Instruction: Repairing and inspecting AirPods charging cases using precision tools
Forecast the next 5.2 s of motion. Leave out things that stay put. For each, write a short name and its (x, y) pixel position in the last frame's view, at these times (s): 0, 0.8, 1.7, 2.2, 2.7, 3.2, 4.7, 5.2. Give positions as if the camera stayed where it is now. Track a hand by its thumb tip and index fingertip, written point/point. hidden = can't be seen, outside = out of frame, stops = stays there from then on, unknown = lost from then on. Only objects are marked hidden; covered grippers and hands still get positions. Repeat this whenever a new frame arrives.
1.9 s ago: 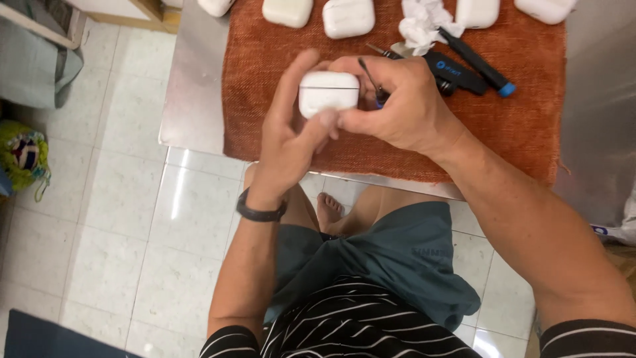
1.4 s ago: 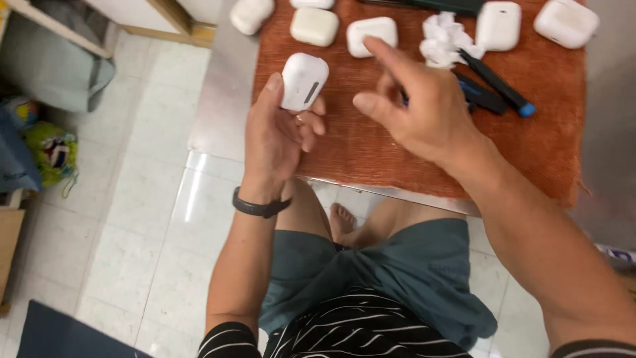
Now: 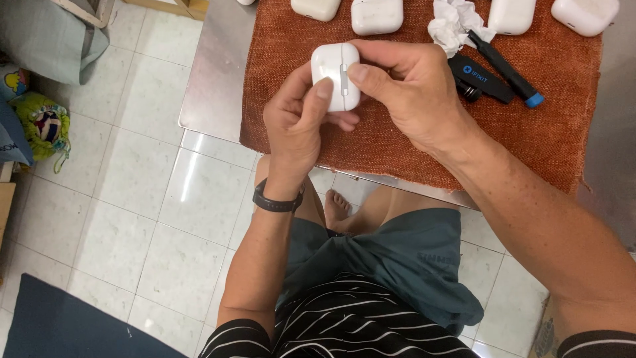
white AirPods Pro charging case: (336, 77) (339, 70) (339, 61) (340, 67) (343, 72) (344, 76) (342, 97) (338, 72)
left hand: (329, 84)/(333, 64) (341, 97)/(301, 32) (320, 78)/(307, 52) (316, 75)/(320, 44) (353, 118)/(325, 42) (351, 103)/(320, 46) (357, 122)/(325, 67) (350, 113)/(329, 31)
right hand: (350, 69)/(339, 46) (354, 78)/(356, 12) (349, 82)/(336, 37) (356, 83)/(348, 20) (355, 90)/(357, 12) (353, 91)/(347, 32) (379, 91)/(327, 84) (334, 119)/(346, 21)

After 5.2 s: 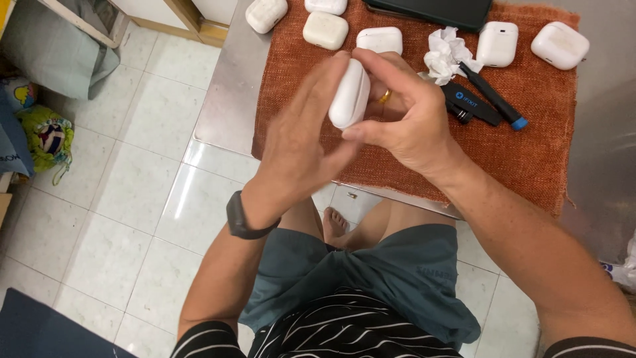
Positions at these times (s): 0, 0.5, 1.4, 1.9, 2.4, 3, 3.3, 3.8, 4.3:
white AirPods Pro charging case: (349, 94) (350, 94) (332, 113) (320, 114) (329, 108) (326, 113) (326, 114) (330, 116) (334, 120)
left hand: (357, 130)/(344, 59) (331, 109)/(322, 74) (311, 116)/(303, 85) (336, 129)/(300, 82) (358, 125)/(300, 75) (359, 136)/(304, 88) (358, 136)/(303, 89) (361, 135)/(311, 89) (361, 138)/(321, 93)
right hand: (344, 135)/(356, 52) (332, 129)/(361, 52) (361, 89)/(325, 108) (331, 110)/(317, 93) (345, 105)/(331, 83) (346, 105)/(326, 84) (346, 107)/(323, 88) (350, 106)/(334, 101) (340, 113)/(333, 90)

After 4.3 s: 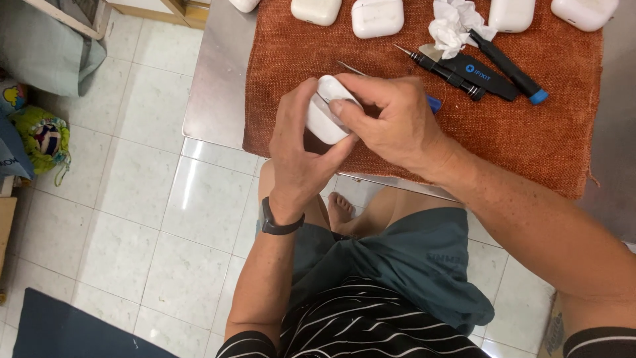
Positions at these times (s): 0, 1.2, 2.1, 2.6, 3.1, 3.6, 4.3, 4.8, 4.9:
white AirPods Pro charging case: (331, 109) (331, 110) (325, 107) (335, 122) (332, 121) (332, 127) (319, 100) (323, 102) (324, 102)
left hand: (361, 127)/(314, 79) (355, 140)/(306, 79) (349, 136)/(301, 80) (323, 110)/(326, 103) (322, 109)/(319, 107) (329, 124)/(327, 125) (293, 89)/(296, 72) (302, 113)/(308, 92) (301, 118)/(309, 94)
right hand: (337, 101)/(328, 75) (344, 94)/(329, 83) (345, 99)/(325, 75) (350, 107)/(321, 99) (349, 108)/(324, 109) (333, 114)/(330, 112) (340, 93)/(331, 55) (336, 107)/(337, 47) (337, 107)/(337, 50)

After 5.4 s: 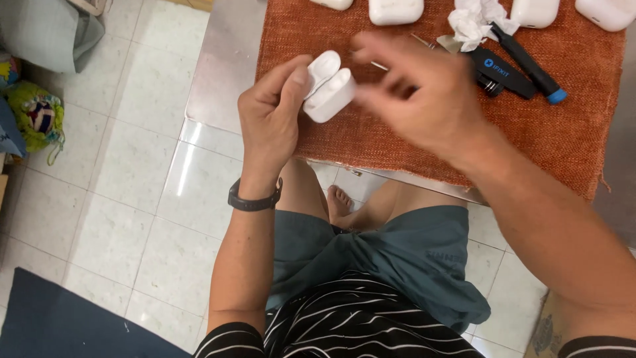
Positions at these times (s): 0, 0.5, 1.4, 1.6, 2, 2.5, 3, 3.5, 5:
blue-handled flathead screwdriver: (383, 68) (408, 61) (385, 104) (380, 108) (381, 87) (388, 104) (386, 112) (420, 44) (398, 60)
left hand: (302, 73)/(308, 58) (286, 65)/(300, 54) (312, 75)/(314, 54) (307, 73)/(310, 54) (306, 72)/(315, 57) (298, 67)/(307, 52) (307, 73)/(314, 62) (311, 72)/(313, 57) (330, 113)/(312, 54)
right hand: (351, 90)/(355, 43) (411, 66)/(393, 55) (368, 102)/(354, 94) (362, 104)/(349, 93) (363, 89)/(353, 72) (370, 101)/(357, 95) (370, 105)/(354, 105) (384, 52)/(376, 38) (359, 71)/(353, 100)

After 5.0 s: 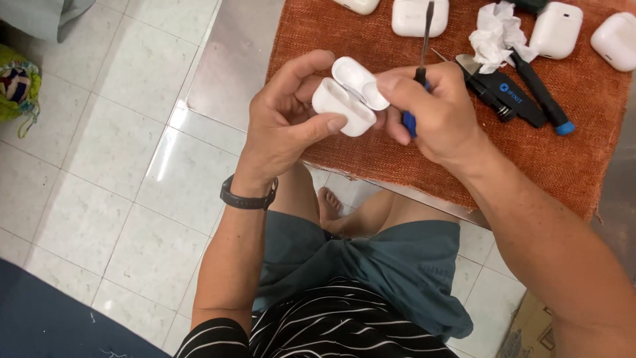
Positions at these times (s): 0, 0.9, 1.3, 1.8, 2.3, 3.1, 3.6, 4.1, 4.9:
white AirPods Pro charging case: (350, 96) (345, 99) (357, 86) (359, 85) (347, 97) (350, 93) (352, 92) (352, 92) (342, 94)
left hand: (344, 121)/(332, 57) (345, 117)/(324, 53) (337, 101)/(348, 87) (348, 114)/(343, 77) (340, 108)/(335, 69) (324, 92)/(334, 61) (324, 96)/(332, 57) (327, 106)/(327, 57) (333, 109)/(324, 57)
right hand: (378, 82)/(368, 110) (356, 119)/(361, 92) (382, 87)/(366, 68) (375, 90)/(366, 59) (377, 84)/(359, 73) (380, 73)/(380, 118) (381, 71)/(374, 117) (387, 72)/(374, 114) (364, 97)/(361, 95)

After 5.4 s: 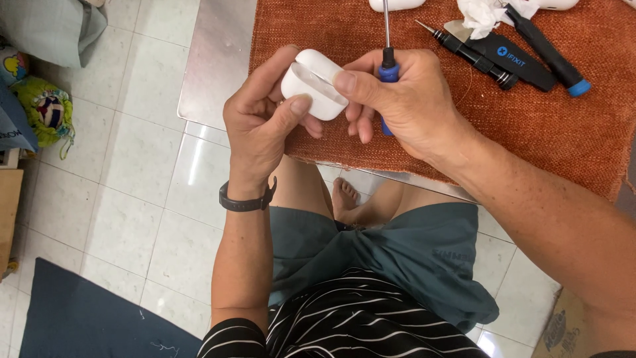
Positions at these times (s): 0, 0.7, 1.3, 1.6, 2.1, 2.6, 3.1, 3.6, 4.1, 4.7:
white AirPods Pro charging case: (316, 85) (320, 79) (311, 87) (314, 85) (309, 89) (305, 89) (307, 90) (296, 99) (306, 97) (309, 92)
blue-handled flathead screwdriver: (389, 60) (393, 63) (391, 70) (396, 68) (395, 68) (387, 73) (392, 70) (393, 77) (402, 76) (405, 73)
left hand: (308, 100)/(292, 49) (300, 101)/(297, 50) (316, 119)/(304, 66) (316, 118)/(300, 56) (314, 111)/(298, 70) (317, 113)/(292, 74) (321, 114)/(297, 81) (278, 112)/(295, 66) (302, 113)/(296, 79) (300, 106)/(291, 70)
right hand: (336, 78)/(336, 85) (351, 63)/(343, 101) (342, 80)/(335, 106) (343, 81)/(337, 92) (347, 72)/(330, 92) (349, 102)/(319, 81) (341, 93)/(328, 71) (331, 108)/(329, 73) (338, 99)/(334, 63) (341, 105)/(335, 58)

